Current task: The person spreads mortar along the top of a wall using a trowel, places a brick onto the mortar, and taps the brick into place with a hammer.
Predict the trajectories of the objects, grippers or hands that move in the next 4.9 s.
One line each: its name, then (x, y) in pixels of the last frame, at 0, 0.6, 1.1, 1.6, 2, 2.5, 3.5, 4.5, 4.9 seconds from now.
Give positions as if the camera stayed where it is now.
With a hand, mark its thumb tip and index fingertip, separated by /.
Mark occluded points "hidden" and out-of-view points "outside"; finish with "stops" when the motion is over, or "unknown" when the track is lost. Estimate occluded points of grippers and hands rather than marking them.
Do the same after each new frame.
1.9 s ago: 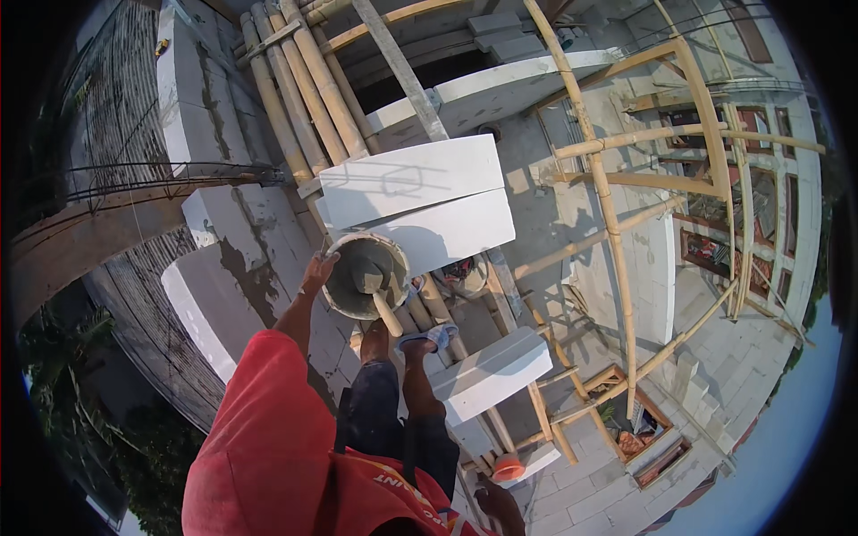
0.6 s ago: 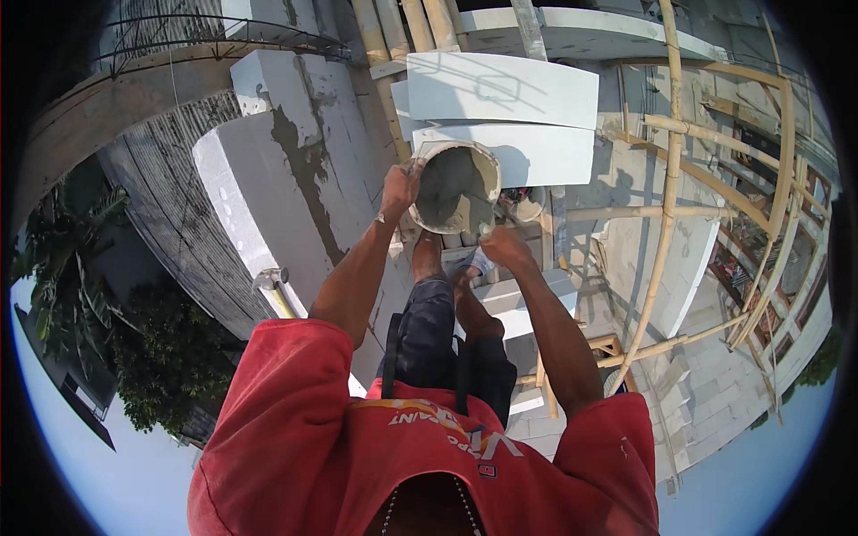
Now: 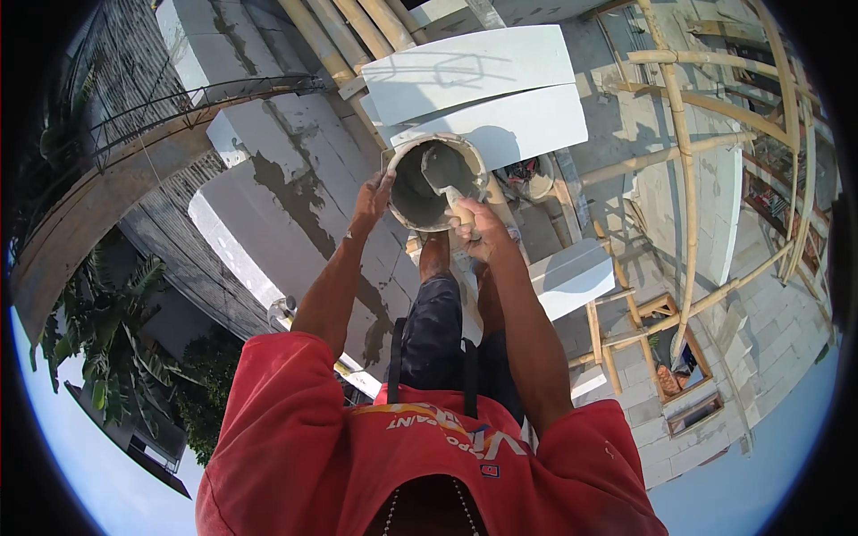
mortar bucket: (436, 182) (446, 187) (495, 213) (578, 266) (593, 352) (559, 414) (538, 451) (549, 470) (544, 479)
wooden-handled trowel: (448, 189) (435, 201) (497, 250) (551, 313) (568, 389) (528, 433) (507, 453) (533, 469) (528, 476)
left hand: (394, 173)/(394, 183) (408, 210)/(409, 203) (436, 220)/(438, 196) (530, 257)/(542, 237) (581, 345)/(591, 326) (573, 412)/(577, 401) (550, 449)/(555, 444) (557, 468)/(558, 463) (551, 477)/(550, 474)
right hand: (460, 196)/(449, 205) (453, 240)/(453, 233) (484, 323)/(498, 305) (522, 389)/(546, 369) (535, 426)/(548, 420) (507, 462)/(514, 456) (505, 477)/(502, 474) (524, 489)/(528, 481) (519, 497)/(523, 489)

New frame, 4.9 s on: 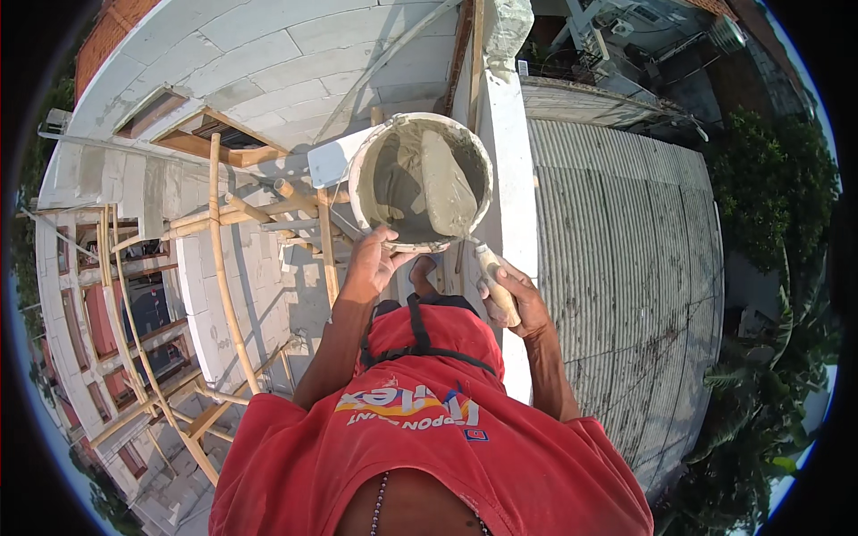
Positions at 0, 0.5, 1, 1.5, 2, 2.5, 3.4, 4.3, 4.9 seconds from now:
mortar bucket: (421, 182) (414, 165) (368, 214) (363, 228) (392, 223) (402, 234) (396, 209) (361, 235) (369, 249)
wooden-handled trowel: (463, 222) (572, 123) (516, 107) (517, 144) (529, 187) (487, 252) (484, 232) (528, 99) (530, 133)
left hand: (394, 234)/(397, 225) (390, 215)/(393, 209) (352, 262)/(354, 259) (350, 276)/(348, 275) (367, 269)/(367, 265) (377, 266)/(371, 259) (373, 258)/(375, 257) (341, 279)/(345, 280) (350, 296)/(352, 296)
right hand: (502, 267)/(481, 257) (596, 166)/(576, 169) (520, 124)/(517, 127) (514, 169)/(523, 169) (528, 219)/(531, 216) (517, 301)/(509, 281) (529, 280)/(503, 270) (523, 117)/(528, 123) (517, 163)/(526, 160)

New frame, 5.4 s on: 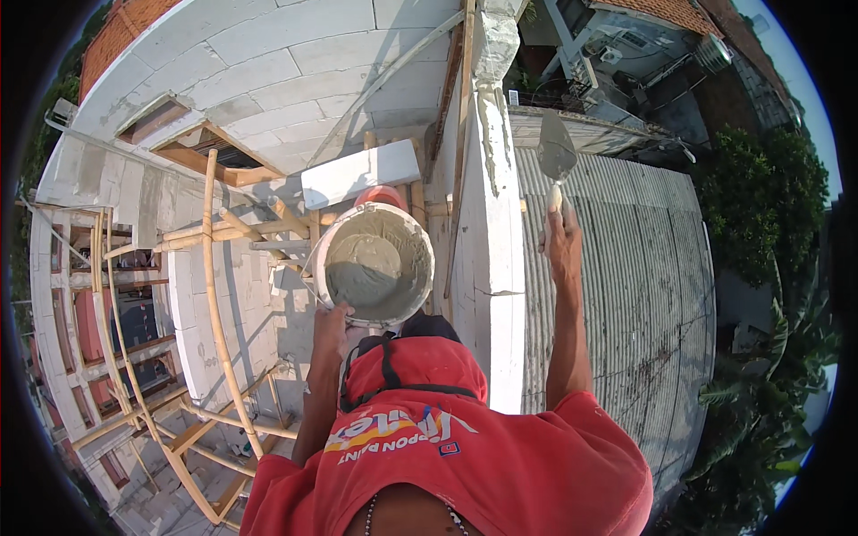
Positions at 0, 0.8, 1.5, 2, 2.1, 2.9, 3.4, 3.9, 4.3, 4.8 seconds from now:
mortar bucket: (374, 264) (378, 248) (364, 217) (345, 248) (343, 252) (351, 284) (350, 297) (348, 296) (359, 285) (347, 306)
wooden-handled trowel: (556, 172) (426, 277) (542, 128) (515, 120) (517, 131) (525, 168) (535, 179) (556, 226) (525, 174) (535, 190)
left hand: (345, 305)/(347, 307) (350, 289)/(348, 280) (338, 256)/(341, 258) (324, 291)/(326, 292) (324, 297)/(327, 298) (329, 328)/(331, 328) (324, 338)/(327, 338) (325, 334)/(328, 335) (332, 324)/(335, 326) (326, 346)/(329, 347)
right hand: (552, 208)/(552, 203) (468, 305)/(452, 303) (552, 154)/(547, 153) (512, 134)/(518, 136) (514, 148)/(519, 150) (516, 191)/(519, 196) (532, 205)/(536, 190) (554, 252)/(558, 239) (540, 172)/(533, 193) (547, 184)/(542, 203)

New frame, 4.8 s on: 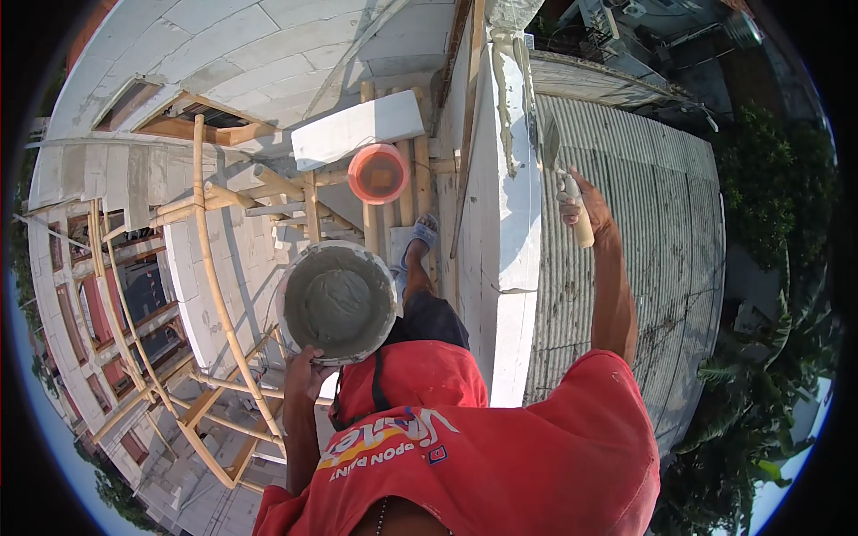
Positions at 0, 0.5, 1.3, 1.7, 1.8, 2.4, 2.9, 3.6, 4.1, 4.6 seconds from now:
mortar bucket: (337, 303) (343, 297) (338, 264) (330, 267) (327, 271) (323, 252) (356, 182) (323, 167) (302, 191) (311, 201)
wooden-handled trowel: (559, 172) (551, 148) (590, 200) (391, 238) (386, 247) (403, 253) (443, 168) (582, 76) (577, 8) outside
left hand: (317, 350)/(321, 349) (323, 347)/(328, 343) (316, 314)/(318, 308) (297, 311)/(263, 270) (298, 312)/(258, 267) (298, 310)/(294, 280) (324, 248)/(334, 233) (290, 226)/(296, 227) (283, 248)/(288, 247) (295, 257)/(297, 256)
right hand: (573, 165)/(566, 189) (554, 141)/(550, 159) (611, 273)/(582, 250) (444, 260)/(436, 242) (427, 269)/(422, 254) (437, 289)/(433, 268) (472, 212)/(485, 197) (598, 101)/(603, 92) (598, 13)/(606, 20) outside

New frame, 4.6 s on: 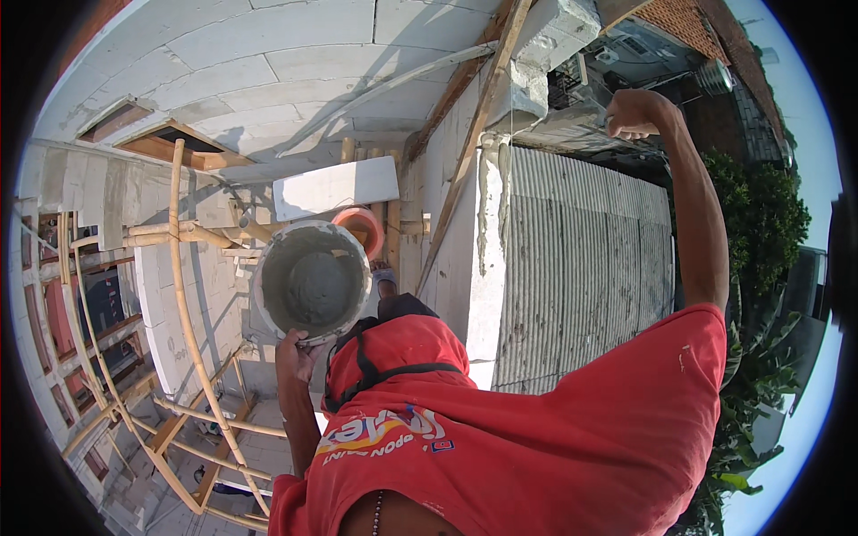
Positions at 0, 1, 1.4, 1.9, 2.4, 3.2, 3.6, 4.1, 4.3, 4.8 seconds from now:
mortar bucket: (312, 283) (297, 294) (300, 295) (337, 242) (360, 218) (312, 263) (291, 299) (306, 301) (310, 303) (308, 340)
wooden-handled trowel: (590, 126) (538, 153) (580, 117) (432, 219) (405, 253) (563, 180) (548, 142) (576, 92) (590, 70) (317, 354)
left hand: (300, 332)/(300, 331) (286, 343)/(287, 343) (291, 342)/(292, 341) (310, 289)/(306, 282) (325, 275)/(308, 251) (288, 313)/(290, 314) (280, 349)/(282, 349) (295, 351)/(298, 350) (301, 355)/(305, 353) (313, 388)/(318, 384)
right hand: (610, 130)/(619, 130) (559, 166)/(558, 158) (608, 129)/(614, 126) (484, 225)/(484, 203) (442, 270)/(437, 250) (569, 199)/(577, 196) (559, 154)/(570, 157) (604, 100)/(618, 103) (615, 85)/(635, 92) (336, 334)/(339, 314)

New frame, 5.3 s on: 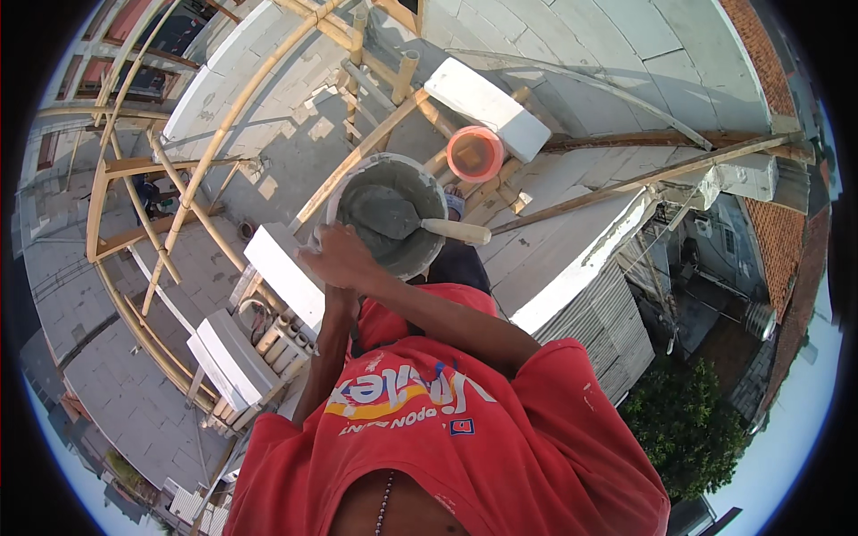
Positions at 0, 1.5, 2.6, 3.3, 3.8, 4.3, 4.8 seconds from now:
mortar bucket: (387, 217) (528, 122) (510, 130) stops
wooden-handled trowel: (416, 222) (540, 128) (539, 135) stops
left hand: (361, 259)/(351, 239) (385, 374)/(379, 365) (364, 330)/(361, 330) (291, 329)/(303, 324) (350, 344)/(353, 328) (350, 348)/(369, 332) (367, 340)/(370, 333)
right hand: (305, 245)/(325, 232) (556, 114)/(552, 123) (469, 229)/(480, 217) (435, 198)/(440, 191) (423, 180)/(427, 176) (433, 172)/(436, 171) (448, 171)/(449, 171)

